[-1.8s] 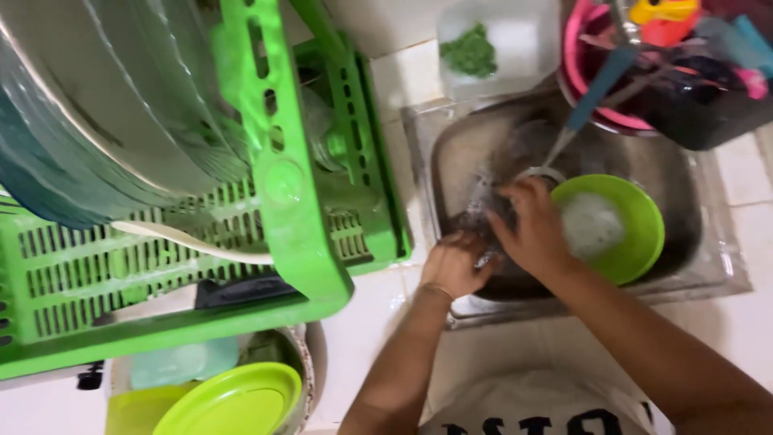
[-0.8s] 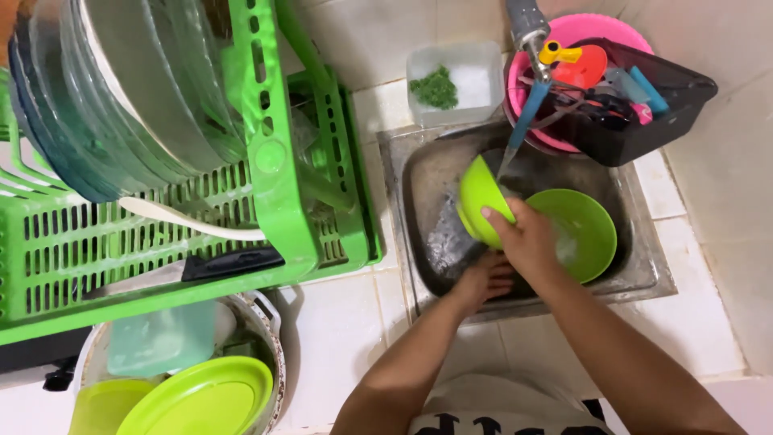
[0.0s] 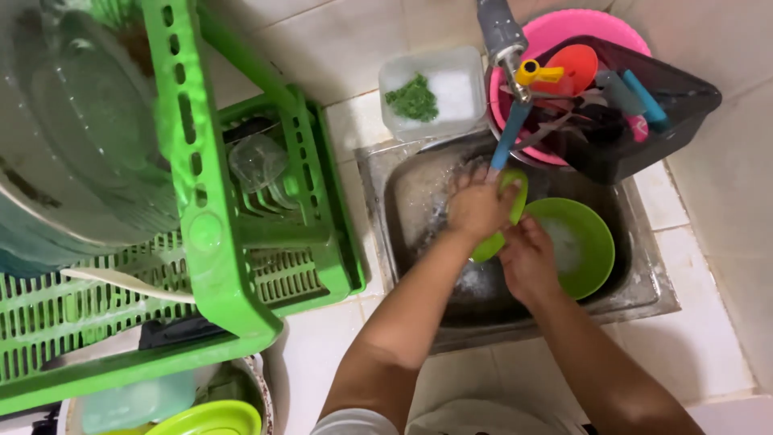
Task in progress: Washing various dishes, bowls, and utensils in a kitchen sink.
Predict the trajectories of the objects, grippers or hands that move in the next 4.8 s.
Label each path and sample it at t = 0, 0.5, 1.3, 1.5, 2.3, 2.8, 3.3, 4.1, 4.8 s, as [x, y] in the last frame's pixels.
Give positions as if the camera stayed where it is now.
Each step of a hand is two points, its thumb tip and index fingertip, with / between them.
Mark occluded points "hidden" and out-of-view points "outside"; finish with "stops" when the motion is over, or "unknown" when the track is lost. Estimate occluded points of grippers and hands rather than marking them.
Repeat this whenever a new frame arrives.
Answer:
lime green plastic bowl: [501, 217] [501, 217] [501, 211] [473, 187] [472, 203] [471, 206] [458, 192] [482, 210] [484, 206]
left hand: [517, 185]/[498, 164] [479, 168]/[490, 185] [505, 235]/[474, 190] [469, 207]/[439, 173] [438, 199]/[432, 180] [427, 196]/[439, 194] [437, 186]/[415, 172] [522, 194]/[513, 173] [440, 190]/[450, 186]
right hand: [507, 225]/[505, 214] [520, 228]/[517, 216] [526, 218]/[524, 206] [473, 199]/[468, 181] [455, 191]/[453, 183] [440, 173]/[441, 170] [445, 232]/[437, 223] [497, 225]/[494, 206] [501, 211]/[502, 199]

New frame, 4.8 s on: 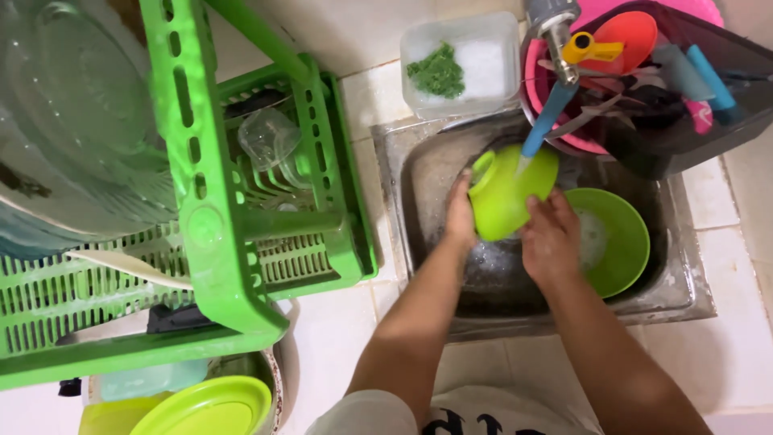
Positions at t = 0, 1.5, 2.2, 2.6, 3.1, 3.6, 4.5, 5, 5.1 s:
lime green plastic bowl: [512, 192] [491, 199] [484, 170] [531, 217] [508, 185] [495, 174] [501, 187] [517, 211] [518, 226]
left hand: [464, 172]/[475, 168] [442, 189]/[456, 190] [497, 191]/[453, 158] [566, 171]/[562, 160] [456, 173]/[486, 169] [460, 183]/[452, 168] [460, 185]/[451, 174] [535, 181]/[523, 153] [548, 174]/[541, 164]
right hand: [531, 200]/[532, 187] [453, 157]/[449, 162] [477, 234]/[478, 202] [545, 236]/[547, 208] [526, 205]/[531, 178] [492, 235]/[482, 219] [469, 223]/[463, 218] [519, 216]/[520, 190] [527, 227]/[529, 207]

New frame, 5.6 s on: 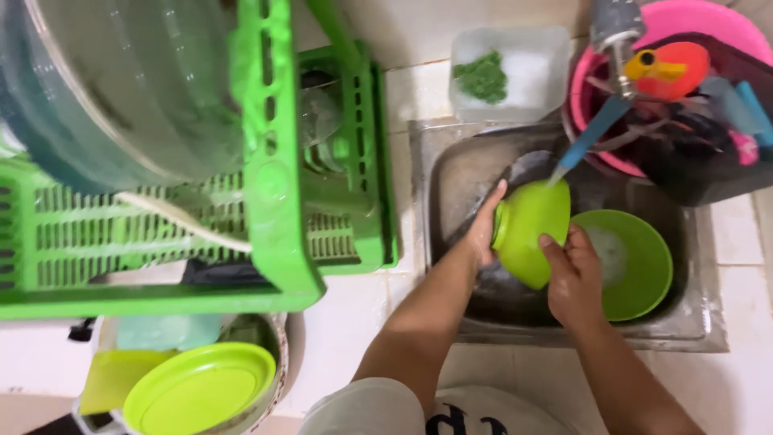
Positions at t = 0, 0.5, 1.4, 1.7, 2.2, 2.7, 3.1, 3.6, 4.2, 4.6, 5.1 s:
lime green plastic bowl: [531, 232] [510, 235] [326, 99] [321, 99] [314, 100] stops
lime green plastic bowl: [618, 263] [618, 263] [618, 263] [618, 263] [618, 263] [611, 244] [612, 255] [595, 255] [524, 193] [552, 189] [541, 219]
lime green plastic bowl: hidden hidden hidden hidden hidden hidden hidden [566, 290] [613, 256] stops
left hand: [501, 182]/[535, 205] [465, 187]/[503, 197] [487, 290]/[488, 260] [485, 292]/[485, 252] [498, 282]/[489, 267] [545, 245]/[541, 224] [564, 251]/[555, 222] [542, 245]/[542, 226] [519, 249]/[523, 246] [548, 197]/[544, 167] [582, 176]/[577, 169]
right hand: [547, 240]/[545, 225] [524, 248]/[550, 196] [326, 115]/[349, 54] [320, 62]/[326, 54] [535, 267]/[552, 233] [570, 281]/[572, 274] [576, 277]/[581, 270] [579, 265]/[588, 258] [547, 190]/[550, 185] [542, 226]/[550, 206] [552, 245]/[553, 220]

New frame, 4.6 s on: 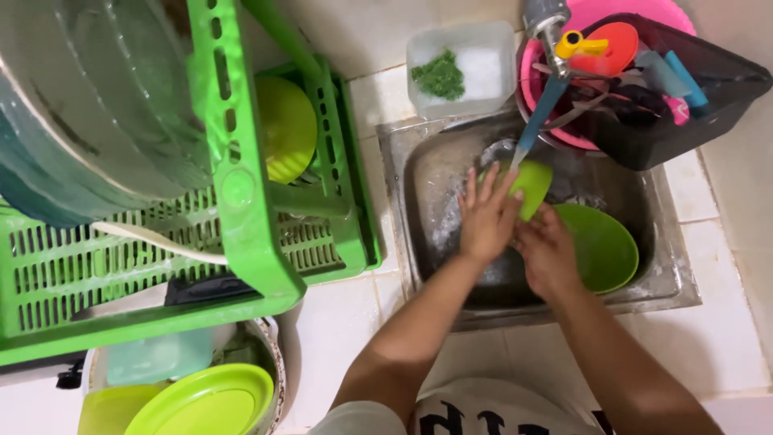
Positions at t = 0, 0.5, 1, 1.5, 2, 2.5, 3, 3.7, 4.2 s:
lime green plastic bowl: [522, 190] [515, 220] [519, 192] [495, 179] [512, 217] [501, 196] [498, 198] [509, 217] [506, 190]
left hand: [520, 198]/[513, 170] [548, 175]/[544, 169] [470, 174]/[482, 181] [463, 184]/[449, 171] [458, 190]/[485, 207] [455, 189]/[459, 183] [473, 193]/[452, 179] [529, 165]/[527, 177] [462, 176]/[488, 182]
right hand: [517, 226]/[523, 206] [530, 243]/[528, 219] [531, 216]/[540, 203] [472, 223]/[467, 203] [491, 201]/[471, 195] [457, 181]/[453, 189] [476, 207]/[476, 208] [521, 237]/[518, 219] [517, 198]/[518, 183]

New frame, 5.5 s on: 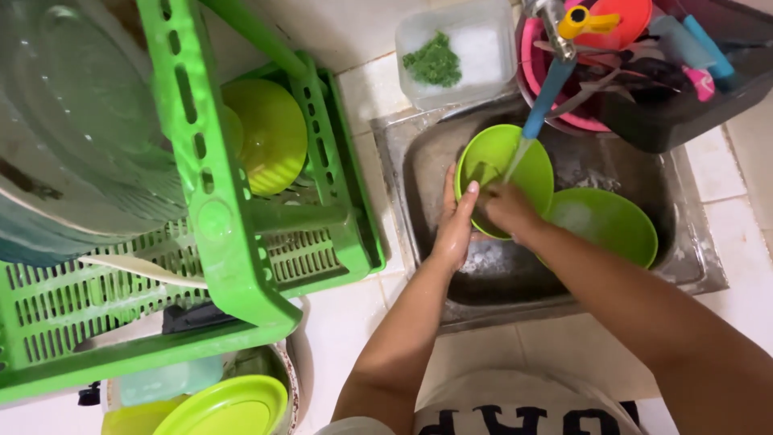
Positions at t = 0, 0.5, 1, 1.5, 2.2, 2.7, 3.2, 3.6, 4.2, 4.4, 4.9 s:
lime green plastic bowl: [504, 180] [504, 189] [504, 192] [498, 172] [530, 198] [506, 165] [513, 184] [519, 192] [514, 212] [518, 219] [416, 165]
left hand: [473, 184]/[452, 164] [468, 188]/[456, 168] [461, 188]/[465, 176] [488, 165]/[448, 150] [524, 142]/[535, 161] [466, 175]/[497, 168] [471, 175]/[475, 178] [477, 182]/[479, 179] [452, 185]/[482, 204] [453, 214]/[454, 205] [463, 267]/[460, 255]
right hand: [475, 187]/[476, 192] [490, 180]/[499, 181] [484, 165]/[488, 160] [483, 234]/[478, 203] [548, 221]/[547, 193] [509, 187]/[514, 160] [529, 208]/[526, 202] [501, 174]/[497, 168] [506, 242]/[495, 214] [548, 207]/[543, 181] [491, 145]/[483, 103]

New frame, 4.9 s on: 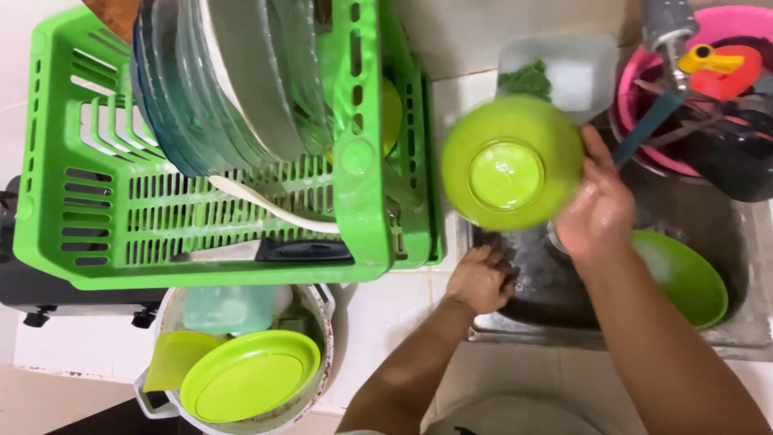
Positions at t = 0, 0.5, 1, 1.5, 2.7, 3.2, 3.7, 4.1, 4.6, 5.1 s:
lime green plastic bowl: [512, 164] [393, 102] [386, 107] stops
lime green plastic bowl: [673, 278] [673, 278] [673, 278] [654, 271] [595, 200] [593, 225] [580, 184] [586, 220] [591, 212] [603, 222]
left hand: [511, 285]/[509, 273] [512, 284]/[518, 255] [513, 284]/[518, 256] [509, 279]/[501, 266] [586, 244]/[586, 211] [577, 180]/[590, 200] [541, 199]/[535, 186] [549, 200]/[545, 197] [561, 202]/[540, 189] [554, 207]/[556, 212]
right hand: [581, 164]/[578, 127] [429, 94]/[425, 71] [402, 130]/[413, 89] [610, 308]/[605, 288] [577, 235]/[578, 206] [604, 251]/[598, 230] [572, 199]/[579, 175] [596, 262]/[584, 254] [577, 200]/[581, 197] [567, 192]/[570, 187]

